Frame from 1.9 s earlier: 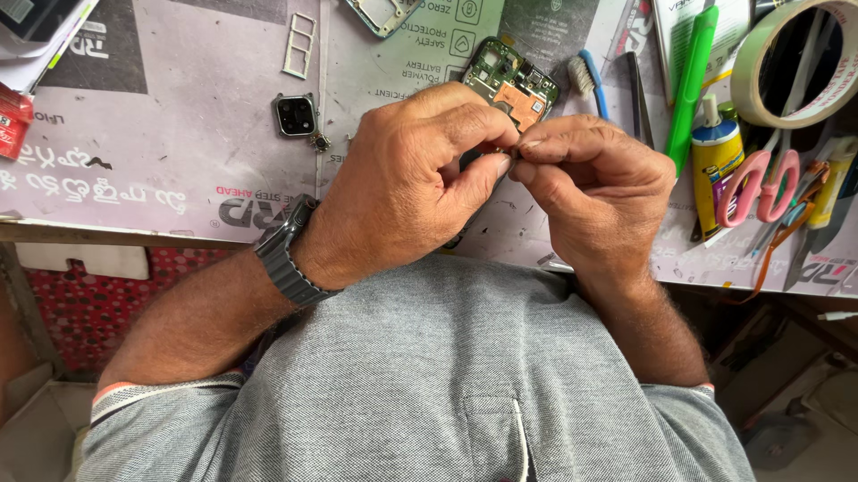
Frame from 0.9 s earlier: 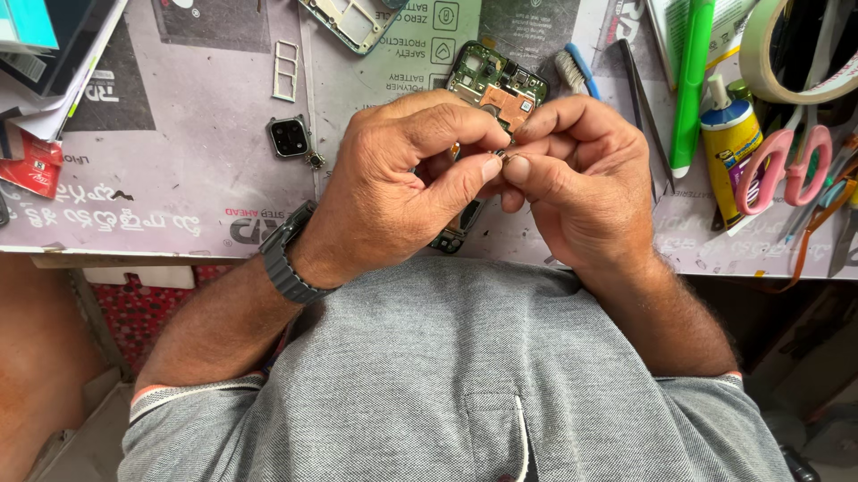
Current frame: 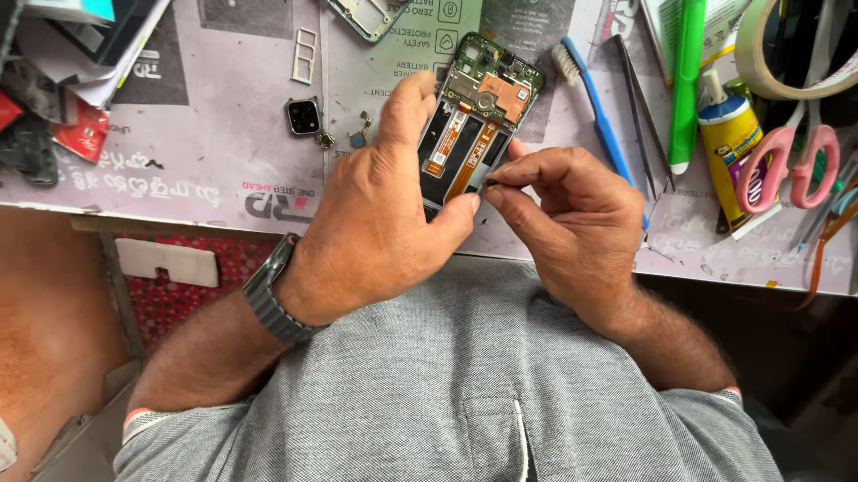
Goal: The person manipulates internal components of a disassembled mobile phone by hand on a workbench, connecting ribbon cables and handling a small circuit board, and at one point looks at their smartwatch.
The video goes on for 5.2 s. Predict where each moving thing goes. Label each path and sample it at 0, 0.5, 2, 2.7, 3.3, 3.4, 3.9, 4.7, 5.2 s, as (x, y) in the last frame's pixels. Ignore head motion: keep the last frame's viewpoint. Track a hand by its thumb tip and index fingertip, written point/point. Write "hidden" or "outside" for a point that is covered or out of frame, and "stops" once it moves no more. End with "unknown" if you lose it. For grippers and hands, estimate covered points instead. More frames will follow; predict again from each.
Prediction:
opened phone chassis with exposed circuit board: (468, 134) (459, 163) (385, 314) (451, 185) stops
tiny phone module with flex connector: (484, 187) (494, 172) (373, 278) (452, 151) (455, 141) (456, 137) hidden hidden hidden
left hand: (465, 198)/(419, 71) (444, 131)/(438, 102) (369, 287)/(372, 275) (442, 156)/(449, 144) (428, 153)/(421, 93) (422, 142)/(410, 63) (426, 120)/(440, 75) (426, 124)/(427, 54) (436, 128)/(427, 42)
right hand: (497, 195)/(512, 176) (504, 186)/(505, 162) (384, 286)/(380, 272) (461, 156)/(469, 140) (456, 148)/(468, 135) (456, 144)/(468, 129) (451, 134)/(460, 120) (452, 136)/(457, 122) (446, 133)/(452, 119)

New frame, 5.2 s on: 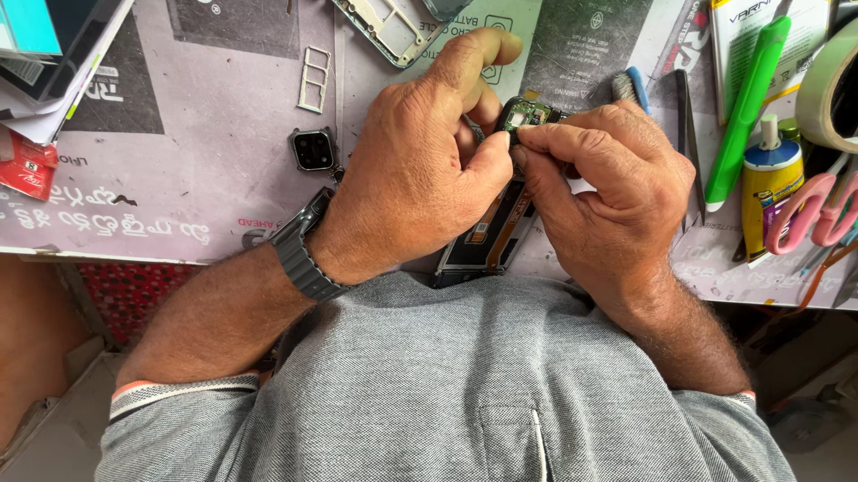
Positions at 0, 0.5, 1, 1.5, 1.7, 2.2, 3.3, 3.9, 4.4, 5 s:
opened phone chassis with exposed circuit board: (508, 193) (509, 190) (515, 191) (514, 194) (513, 193) (512, 193) (514, 193) (515, 194) (530, 197) (532, 199)
left hand: (500, 135)/(513, 42) (498, 135)/(512, 38) (502, 138)/(520, 41) (500, 139)/(517, 53) (505, 136)/(518, 54) (487, 133)/(510, 46) (492, 129)/(510, 38) (509, 139)/(521, 33) (513, 144)/(520, 32) (515, 140)/(530, 30)
right hand: (514, 142)/(528, 130) (530, 147)/(552, 131) (528, 157)/(537, 140) (527, 154)/(544, 133) (523, 155)/(535, 144) (522, 158)/(533, 146) (521, 154)/(536, 145) (530, 153)/(547, 135) (561, 153)/(622, 82) (546, 172)/(574, 113)

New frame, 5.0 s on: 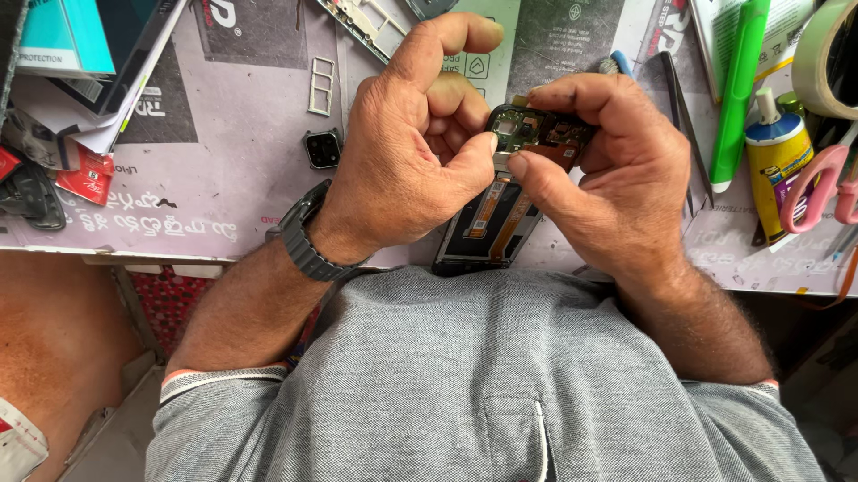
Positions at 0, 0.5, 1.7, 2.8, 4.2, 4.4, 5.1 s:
opened phone chassis with exposed circuit board: (509, 190) (508, 192) (503, 196) (494, 203) (483, 201) (477, 199) (484, 194)
left hand: (489, 134)/(489, 30) (489, 135)/(494, 30) (467, 147)/(482, 30) (480, 156)/(478, 49) (467, 157)/(466, 45) (471, 152)/(464, 45) (464, 140)/(466, 47)
right hand: (524, 164)/(546, 105) (511, 155)/(540, 98) (513, 157)/(539, 108) (498, 165)/(525, 97) (492, 186)/(529, 109) (485, 166)/(527, 116) (484, 155)/(503, 143)

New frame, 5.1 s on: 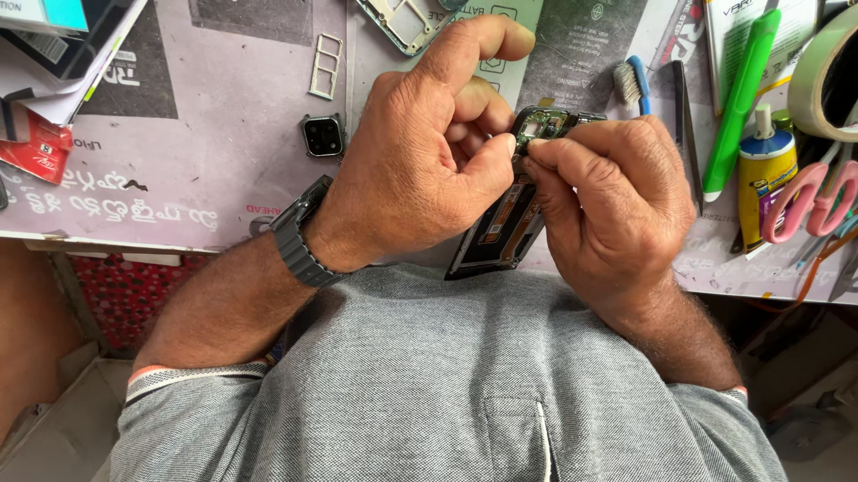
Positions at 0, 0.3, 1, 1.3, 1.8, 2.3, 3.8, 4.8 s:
left hand: (500, 136)/(521, 37) (507, 136)/(525, 41) (510, 135)/(530, 36) (524, 146)/(531, 35) (518, 128)/(535, 32) (515, 119)/(534, 34) (515, 125)/(548, 75) (509, 125)/(531, 103)

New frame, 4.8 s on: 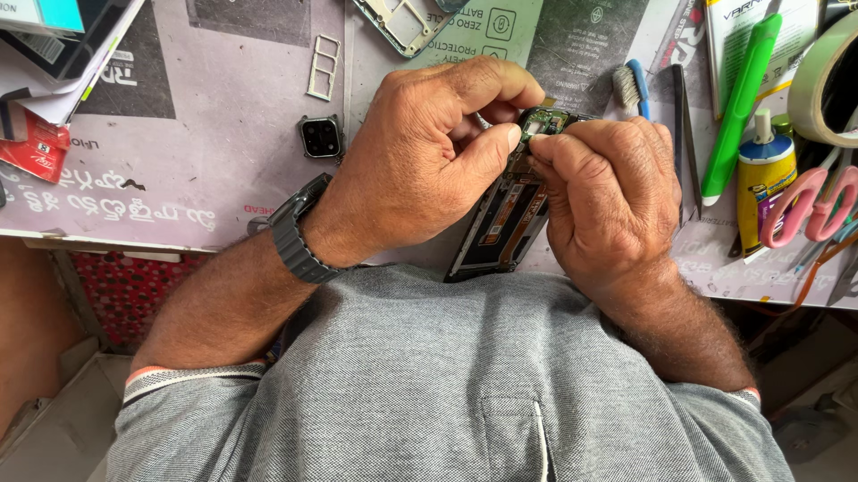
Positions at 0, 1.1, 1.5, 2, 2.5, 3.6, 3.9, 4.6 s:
left hand: (507, 125)/(529, 103) (514, 133)/(523, 83) (508, 130)/(520, 81) (500, 113)/(519, 73) (503, 115)/(518, 71) (503, 126)/(519, 72) (514, 140)/(524, 68) (511, 140)/(525, 47)

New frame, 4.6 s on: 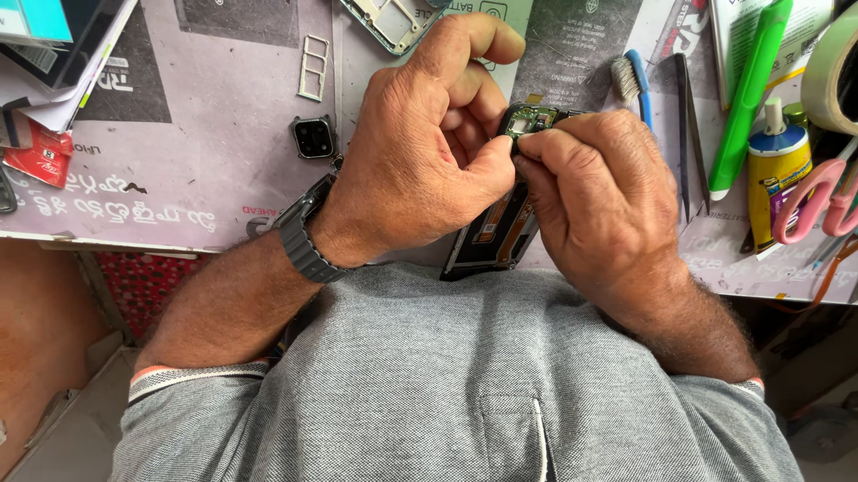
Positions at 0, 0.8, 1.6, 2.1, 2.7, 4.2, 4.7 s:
opened phone chassis with exposed circuit board: (511, 191) (522, 190) (525, 192) (522, 191) (528, 196) (523, 194) (519, 198)
left hand: (503, 138)/(512, 43) (511, 140)/(517, 42) (497, 143)/(521, 35) (508, 139)/(511, 32) (498, 146)/(515, 13) (500, 142)/(506, 45) (500, 144)/(503, 67)
right hand: (517, 159)/(535, 142) (539, 154)/(572, 105) (536, 156)/(570, 99) (551, 163)/(598, 67) (557, 159)/(594, 77) (548, 160)/(583, 83) (548, 168)/(585, 93)

